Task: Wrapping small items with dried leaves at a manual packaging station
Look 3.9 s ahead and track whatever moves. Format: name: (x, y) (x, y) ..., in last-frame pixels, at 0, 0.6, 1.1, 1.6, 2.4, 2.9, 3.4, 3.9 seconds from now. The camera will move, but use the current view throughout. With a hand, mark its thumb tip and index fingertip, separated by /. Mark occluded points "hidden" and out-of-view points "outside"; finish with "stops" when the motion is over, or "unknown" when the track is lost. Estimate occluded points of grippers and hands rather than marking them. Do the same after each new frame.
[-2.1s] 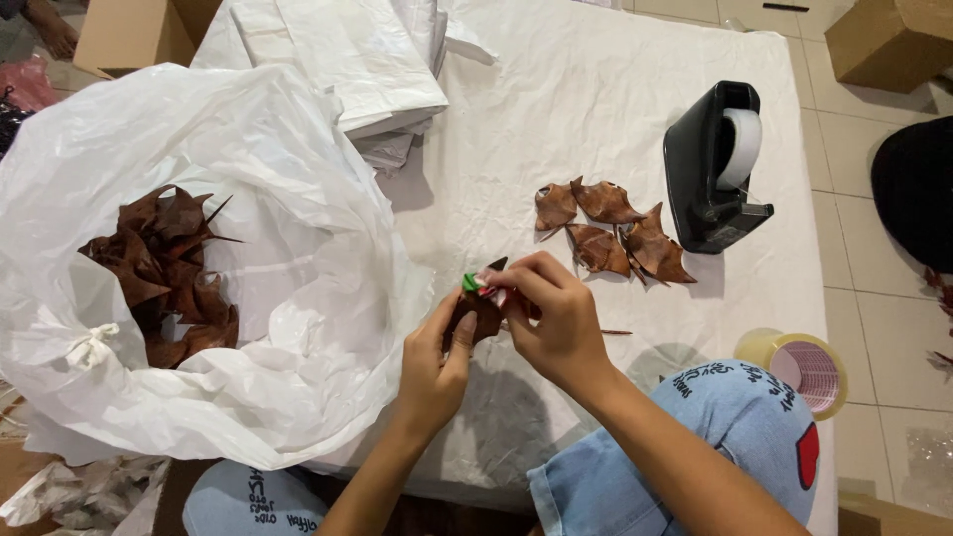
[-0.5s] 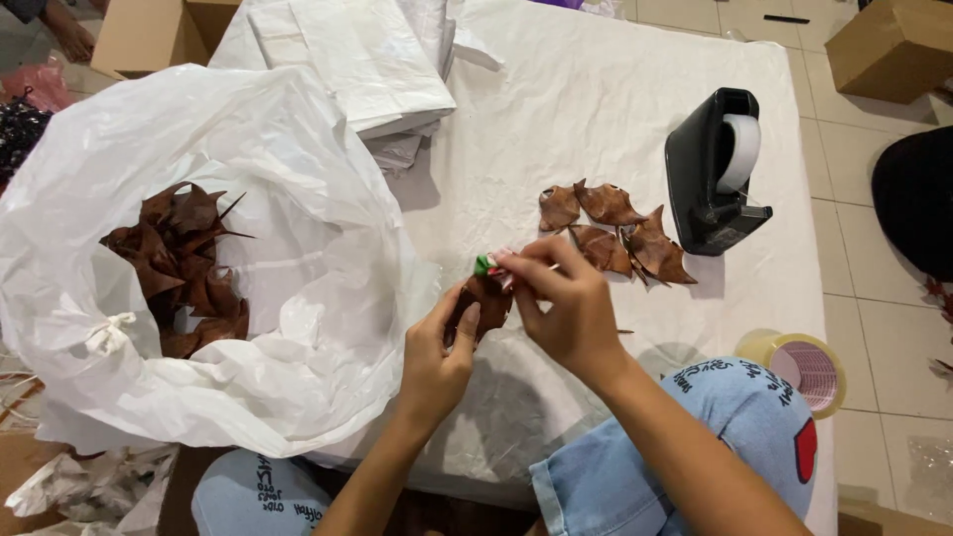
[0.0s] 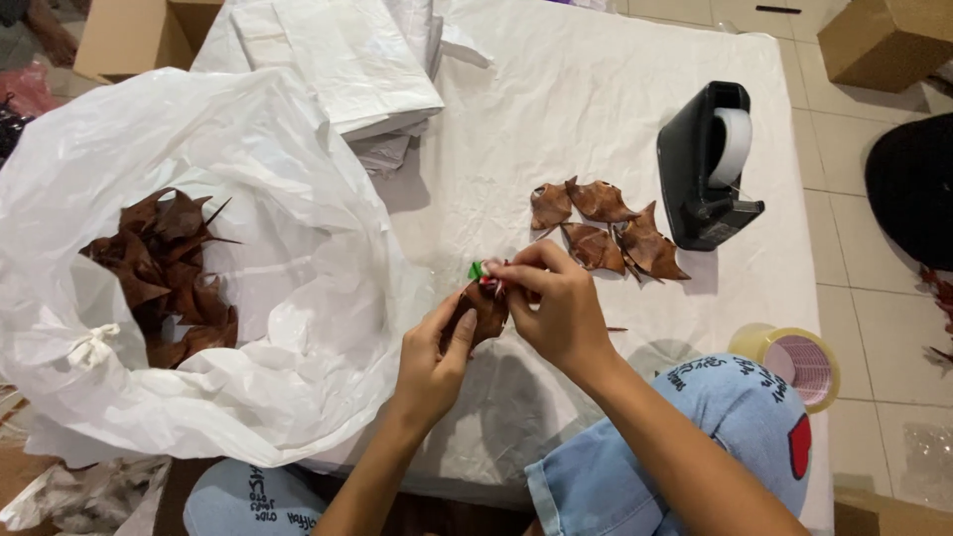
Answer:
brown ray-shaped leaf-like piece: (482, 311) (474, 314) (491, 309) (440, 282) (333, 256) (440, 286) (467, 287) (448, 295)
small multicolored cloth: (485, 275) (464, 277) (499, 267) (506, 263) (684, 184) (465, 268) (494, 208) (461, 250)
left hand: (472, 306)/(481, 282) (472, 306)/(478, 282) (480, 310)/(488, 286) (430, 287)/(433, 265) (325, 278)/(330, 262) (446, 297)/(450, 277) (454, 298)/(457, 275) (451, 302)/(448, 267)
right hand: (506, 283)/(490, 271) (480, 299)/(478, 289) (495, 278)/(491, 256) (491, 270)/(498, 247) (674, 185)/(695, 169) (469, 290)/(462, 269) (492, 222)/(492, 213) (463, 268)/(462, 259)

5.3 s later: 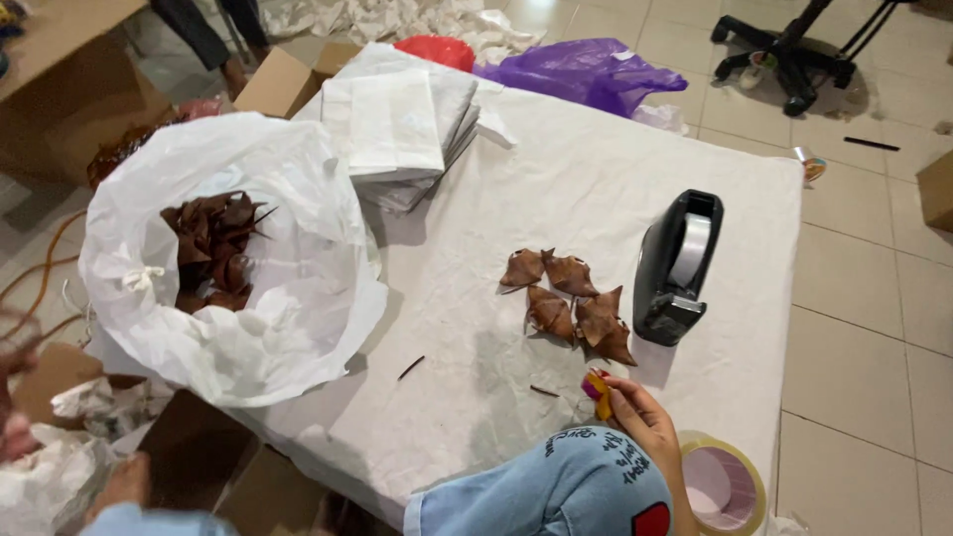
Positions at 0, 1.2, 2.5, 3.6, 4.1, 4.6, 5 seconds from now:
brown ray-shaped leaf-like piece: hidden (154, 209) (436, 319) (458, 297) (457, 303) (454, 292) (460, 299)
small multicolored cloth: (597, 392) (587, 412) (595, 443) (481, 293) (493, 296) (469, 290) (495, 277)
left hand: (51, 463)/(55, 438) (182, 252)/(186, 190) (437, 350)/(454, 300) (459, 307)/(464, 280) (466, 305)/(407, 278) (442, 290)/(453, 293) (449, 300)/(452, 317)
right hand: (613, 391)/(603, 377) (602, 407)/(595, 407) (607, 404)/(612, 444) (473, 314)/(464, 293) (499, 326)/(488, 292) (458, 328)/(454, 296) (481, 312)/(484, 282)

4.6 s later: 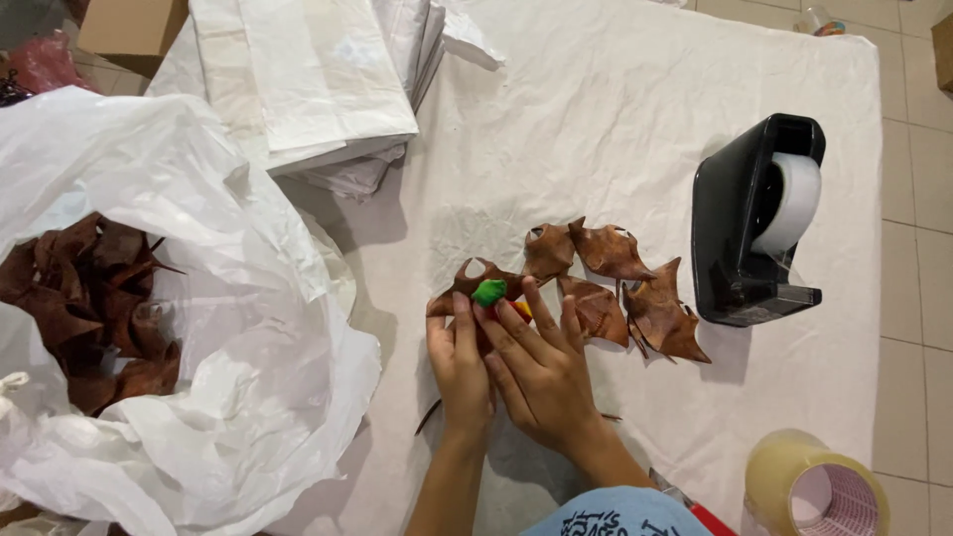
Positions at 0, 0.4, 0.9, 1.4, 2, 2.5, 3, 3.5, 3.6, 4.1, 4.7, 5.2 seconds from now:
brown ray-shaped leaf-like piece: (474, 295) (487, 311) (495, 322) (484, 331) (501, 324) (520, 333) (514, 328) (532, 370) (542, 372) (507, 311) (514, 316) (537, 335)
small multicolored cloth: (499, 298) (535, 279) (545, 330) (542, 341) (537, 323) (557, 315) (536, 321) (559, 329) (568, 327) (504, 334) (546, 342) (585, 324)
left hand: (458, 298)/(470, 293) (475, 317)/(480, 334) (478, 325)/(486, 320) (454, 314)/(476, 269) (485, 320)/(510, 282) (499, 323)/(536, 291) (495, 319)/(529, 282) (493, 330)/(563, 383) (507, 338)/(568, 388) (466, 305)/(525, 285) (506, 331)/(507, 280) (515, 330)/(509, 317)
right hand: (494, 353)/(481, 311) (524, 331)/(520, 288) (538, 323)/(546, 320) (520, 353)/(522, 333) (524, 325)/(534, 311) (551, 313)/(555, 303) (523, 329)/(528, 317) (539, 325)/(547, 319) (556, 318)/(565, 316) (514, 342)/(491, 334) (533, 337)/(535, 339) (597, 315)/(595, 311)

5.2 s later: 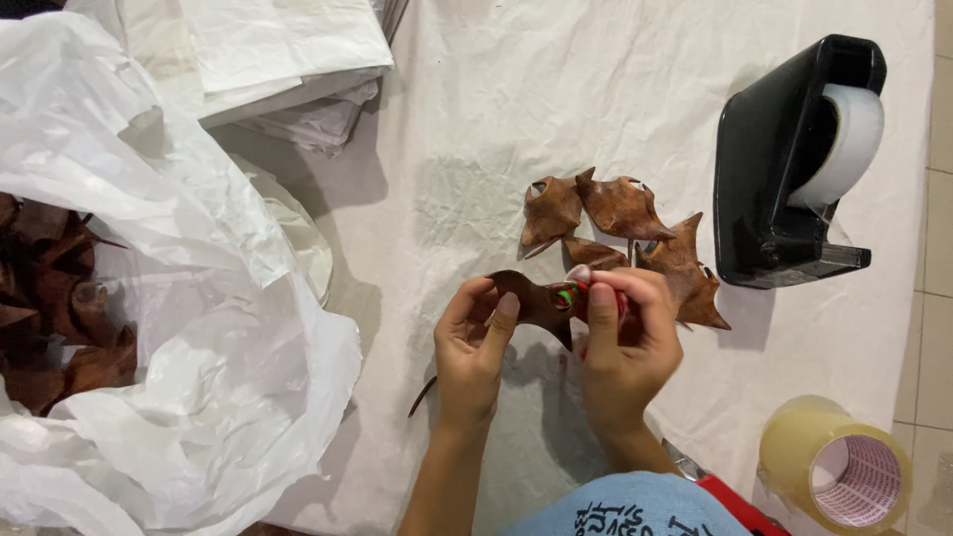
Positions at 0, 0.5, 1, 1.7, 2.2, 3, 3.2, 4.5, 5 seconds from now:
brown ray-shaped leaf-like piece: (533, 304) (513, 296) (512, 293) (512, 303) (517, 305) (515, 315) (515, 311) (478, 293) (502, 281)
small multicolored cloth: (590, 295) (585, 280) (544, 286) (570, 314) (567, 289) (580, 312) (577, 308) (524, 272) (556, 274)
left hand: (509, 299)/(502, 283) (486, 296)/(478, 284) (493, 300)/(498, 286) (496, 299)/(499, 282) (500, 300)/(498, 288) (494, 302)/(494, 292) (493, 298)/(490, 289) (478, 292)/(468, 253) (487, 301)/(481, 269)
right hand: (604, 284)/(601, 279) (600, 291)/(610, 272) (545, 296)/(542, 280) (545, 303)/(564, 280) (561, 298)/(539, 257) (543, 323)/(536, 322) (550, 303)/(543, 305) (518, 326)/(494, 267) (530, 295)/(545, 281)

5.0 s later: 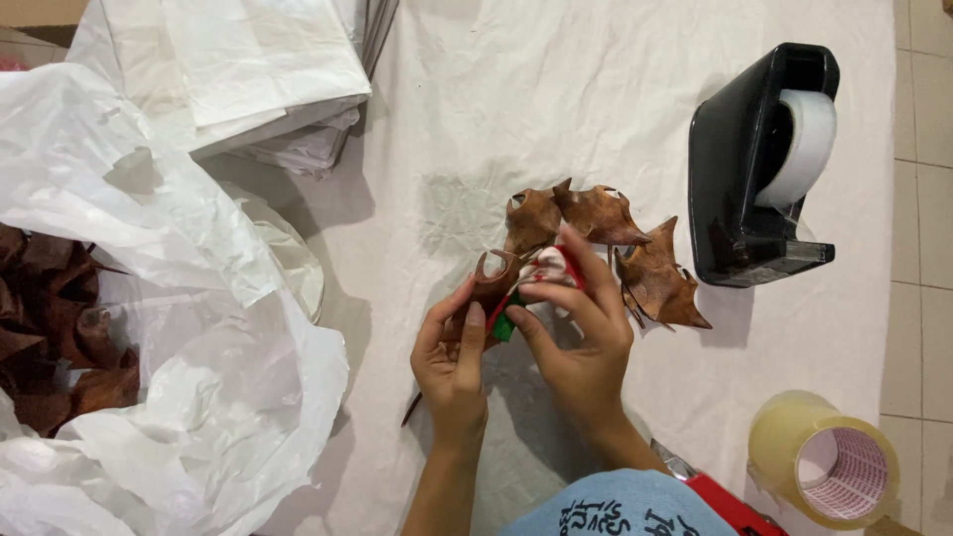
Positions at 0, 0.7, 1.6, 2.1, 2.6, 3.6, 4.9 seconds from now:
brown ray-shaped leaf-like piece: (488, 290) (500, 289) (492, 288) (518, 301) (503, 303) (482, 308) (518, 325)
small multicolored cloth: (536, 281) (579, 278) (532, 302) (608, 292) (572, 310) (527, 315) (552, 271)
left hand: (474, 310)/(468, 280) (467, 308)/(463, 278) (469, 311)/(462, 283) (486, 316)/(483, 289) (470, 307)/(470, 284) (467, 309)/(494, 269) (483, 324)/(506, 298)
right hand: (513, 302)/(526, 288) (582, 285)/(590, 280) (516, 307)/(510, 291) (600, 274)/(606, 257) (532, 305)/(535, 306) (518, 311)/(508, 285) (571, 287)/(535, 272)

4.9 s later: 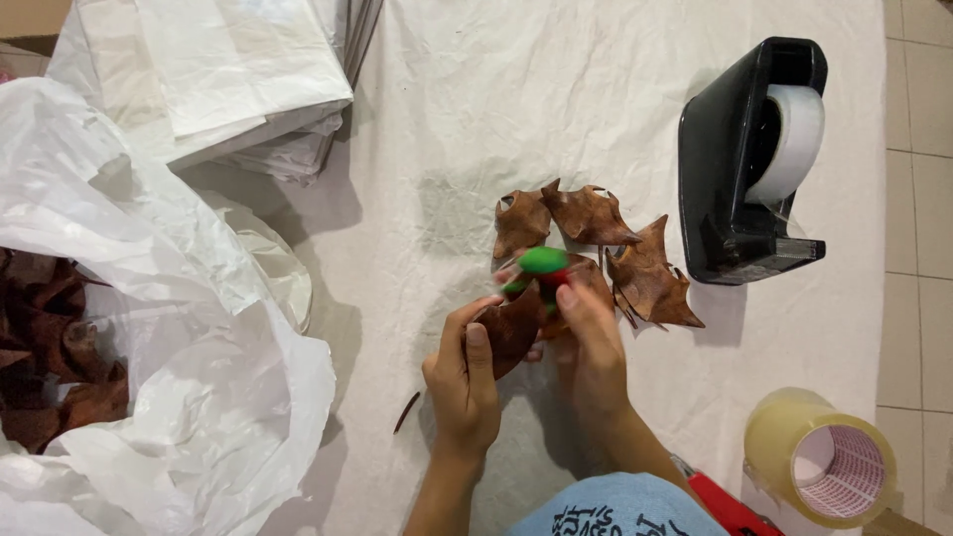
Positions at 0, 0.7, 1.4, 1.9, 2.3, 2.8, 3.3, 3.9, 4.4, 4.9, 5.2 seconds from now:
brown ray-shaped leaf-like piece: (509, 328) (493, 326) (498, 307) (473, 283) (504, 309) (509, 311) (476, 315) (506, 317) (492, 334) (505, 341) (498, 329)
small multicolored cloth: (542, 272) (481, 297) (548, 328) (558, 288) (532, 306) (524, 299) (479, 314) (542, 291) (518, 279) (547, 298) (583, 284)
left hand: (473, 328)/(497, 301) (453, 334)/(477, 340) (458, 314)/(480, 343) (458, 309)/(472, 318) (496, 323)/(508, 321) (494, 330)/(504, 317) (457, 325)/(476, 339) (499, 317)/(493, 287) (487, 312)/(479, 316) (516, 326)/(503, 330) (494, 311)/(488, 319)
right hand: (562, 289)/(525, 274) (489, 351)/(464, 320) (513, 336)/(508, 345) (545, 305)/(536, 281) (541, 314)/(528, 289) (524, 304)/(524, 302) (491, 333)/(474, 291) (520, 315)/(526, 309) (522, 302)/(522, 270) (537, 294)/(544, 293) (575, 278)/(579, 266)

